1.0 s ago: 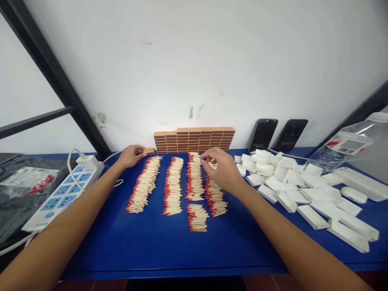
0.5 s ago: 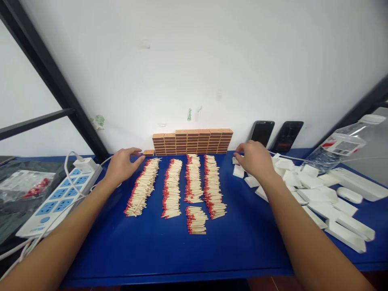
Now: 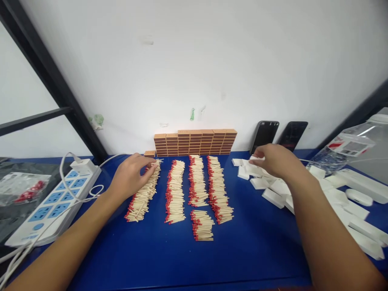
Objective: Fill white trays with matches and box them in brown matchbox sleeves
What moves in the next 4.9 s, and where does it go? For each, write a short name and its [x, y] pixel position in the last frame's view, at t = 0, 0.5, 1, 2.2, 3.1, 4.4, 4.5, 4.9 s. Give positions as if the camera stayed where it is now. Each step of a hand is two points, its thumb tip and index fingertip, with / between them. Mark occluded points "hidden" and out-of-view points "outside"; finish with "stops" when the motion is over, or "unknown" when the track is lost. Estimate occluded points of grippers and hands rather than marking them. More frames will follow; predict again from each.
white matchbox tray: [257, 159] [181, 185] [180, 178] [183, 183] [186, 194] [185, 188] [186, 189] [188, 192]
small bunch of red-tipped matches: hidden hidden hidden [200, 194] [188, 198] hidden hidden hidden
left hand: [156, 165]/[157, 164] [186, 197]/[185, 180] [179, 186]/[180, 173] [180, 192]/[182, 178] [186, 204]/[186, 191] [182, 197]/[184, 183] [183, 198]/[184, 184] [187, 203]/[188, 188]
right hand: [250, 160]/[254, 160] [188, 191]/[186, 196] [201, 183]/[200, 184] [203, 195]/[206, 196] [193, 196]/[197, 199] [204, 193]/[205, 197] [202, 193]/[205, 196] [195, 193]/[199, 196]

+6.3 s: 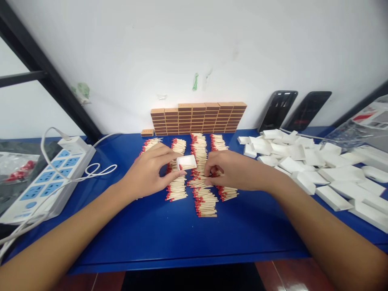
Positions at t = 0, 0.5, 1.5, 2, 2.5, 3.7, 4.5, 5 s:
white matchbox tray: [187, 162] [187, 164] [190, 170] [190, 170] [189, 167] [188, 166] [189, 167] [184, 160]
small bunch of red-tipped matches: hidden [203, 176] [191, 171] [191, 171] hidden hidden hidden hidden
small bunch of red-tipped matches: hidden hidden hidden hidden hidden [198, 165] [190, 166] hidden
left hand: [185, 172]/[184, 159] [185, 174]/[185, 159] [192, 182]/[190, 168] [192, 181]/[191, 166] [188, 177]/[189, 161] [187, 176]/[188, 160] [190, 177]/[190, 164] [184, 169]/[180, 157]
right hand: [209, 181]/[210, 182] [210, 177]/[211, 178] [194, 171]/[198, 173] [193, 169]/[197, 172] [200, 163]/[201, 167] [201, 167]/[204, 169] [194, 168]/[195, 168] [206, 183]/[204, 183]

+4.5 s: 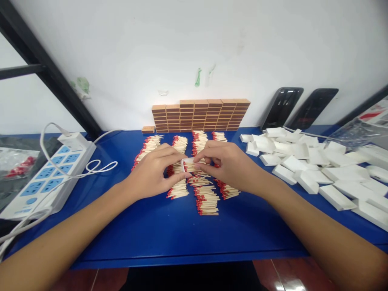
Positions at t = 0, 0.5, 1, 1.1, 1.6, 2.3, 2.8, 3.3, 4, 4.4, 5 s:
white matchbox tray: [190, 165] [186, 157] [186, 158] [186, 157] [187, 159] [188, 162] [190, 166] [190, 166] [189, 164] stops
small bunch of red-tipped matches: hidden hidden hidden hidden [200, 180] [199, 170] [193, 166] [191, 165] [191, 164] [192, 163] hidden
left hand: [191, 175]/[191, 161] [185, 167]/[181, 154] [186, 167]/[183, 155] [186, 167]/[183, 155] [186, 168]/[184, 156] [187, 172]/[186, 157] [191, 177]/[190, 163] [191, 176]/[190, 163] [190, 174]/[189, 160] stops
right hand: [195, 166]/[196, 166] [207, 181]/[206, 181] [208, 183]/[211, 186] [209, 181]/[212, 184] [208, 183]/[213, 185] [203, 172]/[210, 174] [199, 167]/[204, 169] [196, 165]/[198, 166] [200, 165]/[203, 166] stops

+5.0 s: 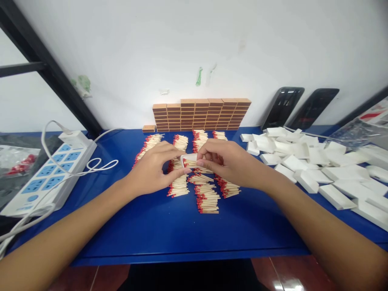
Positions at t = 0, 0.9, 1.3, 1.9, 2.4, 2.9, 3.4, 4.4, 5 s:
white matchbox tray: [190, 161] [186, 154] [186, 155] [189, 161] [192, 169] [193, 169] [193, 171] [193, 169] [191, 163]
small bunch of red-tipped matches: hidden hidden [200, 177] [201, 168] [194, 167] [194, 167] [194, 168] [194, 168] hidden
left hand: [191, 171]/[190, 157] [187, 163]/[182, 152] [186, 164]/[183, 153] [189, 171]/[188, 157] [195, 181]/[194, 165] [194, 181]/[193, 166] [195, 182]/[193, 168] [194, 182]/[194, 168] [192, 172]/[191, 159]
right hand: [198, 162]/[202, 165] [205, 174]/[212, 175] [207, 179]/[214, 180] [206, 171]/[208, 171] [198, 170]/[202, 170] [197, 168]/[202, 170] [197, 169]/[202, 171] [195, 170]/[199, 170] [200, 161]/[204, 164]

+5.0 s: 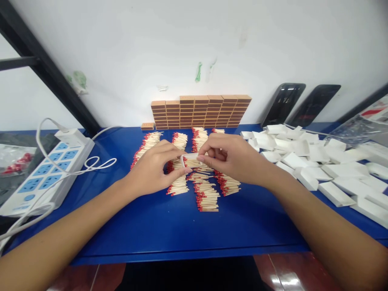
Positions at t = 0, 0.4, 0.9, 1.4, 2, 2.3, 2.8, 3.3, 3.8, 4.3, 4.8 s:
white matchbox tray: [191, 161] [186, 151] [186, 152] [187, 154] [187, 154] [187, 155] [188, 155] [187, 155] [187, 155] [187, 157] [192, 164]
small bunch of red-tipped matches: hidden hidden hidden hidden hidden hidden hidden [197, 175] [198, 174] [203, 166] [196, 160]
left hand: [191, 170]/[190, 157] [187, 160]/[181, 149] [188, 161]/[183, 150] [187, 163]/[183, 152] [187, 164]/[184, 151] [188, 163]/[184, 151] [188, 164]/[184, 151] [188, 164]/[184, 151] [189, 164]/[184, 152] [188, 166]/[185, 154] [192, 174]/[191, 159]
right hand: [200, 158]/[203, 161] [209, 179]/[211, 182] [208, 179]/[210, 181] [213, 178]/[212, 181] [213, 180]/[213, 182] [209, 180]/[210, 185] [202, 175]/[210, 177] [202, 177]/[205, 178] [200, 175]/[208, 179] [208, 165]/[212, 169] [201, 158]/[207, 163]

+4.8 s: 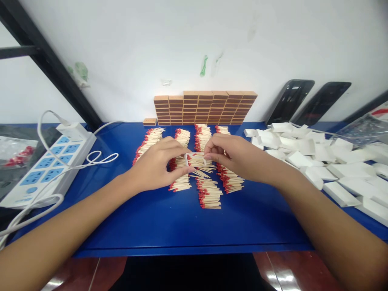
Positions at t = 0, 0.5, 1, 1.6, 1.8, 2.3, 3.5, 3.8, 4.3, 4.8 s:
white matchbox tray: [195, 160] [194, 159] [189, 149] [190, 150] [190, 150] [193, 158] [196, 162] [195, 160] stops
small bunch of red-tipped matches: hidden hidden hidden [201, 174] [201, 173] [202, 162] [197, 159] stops
left hand: [195, 171]/[193, 155] [196, 170]/[193, 157] [190, 158]/[185, 146] [190, 160]/[186, 147] [190, 160]/[186, 147] [193, 168]/[192, 154] [196, 173]/[196, 157] [196, 170]/[196, 156] [197, 171]/[196, 157] [196, 168]/[194, 155]
right hand: [205, 155]/[210, 160] [202, 156]/[205, 159] [203, 169]/[210, 172] [212, 178]/[213, 180] [212, 177]/[214, 178] [209, 165]/[213, 166] [200, 161]/[205, 164] [202, 159]/[206, 163] [199, 160]/[205, 163] [203, 157]/[207, 160]

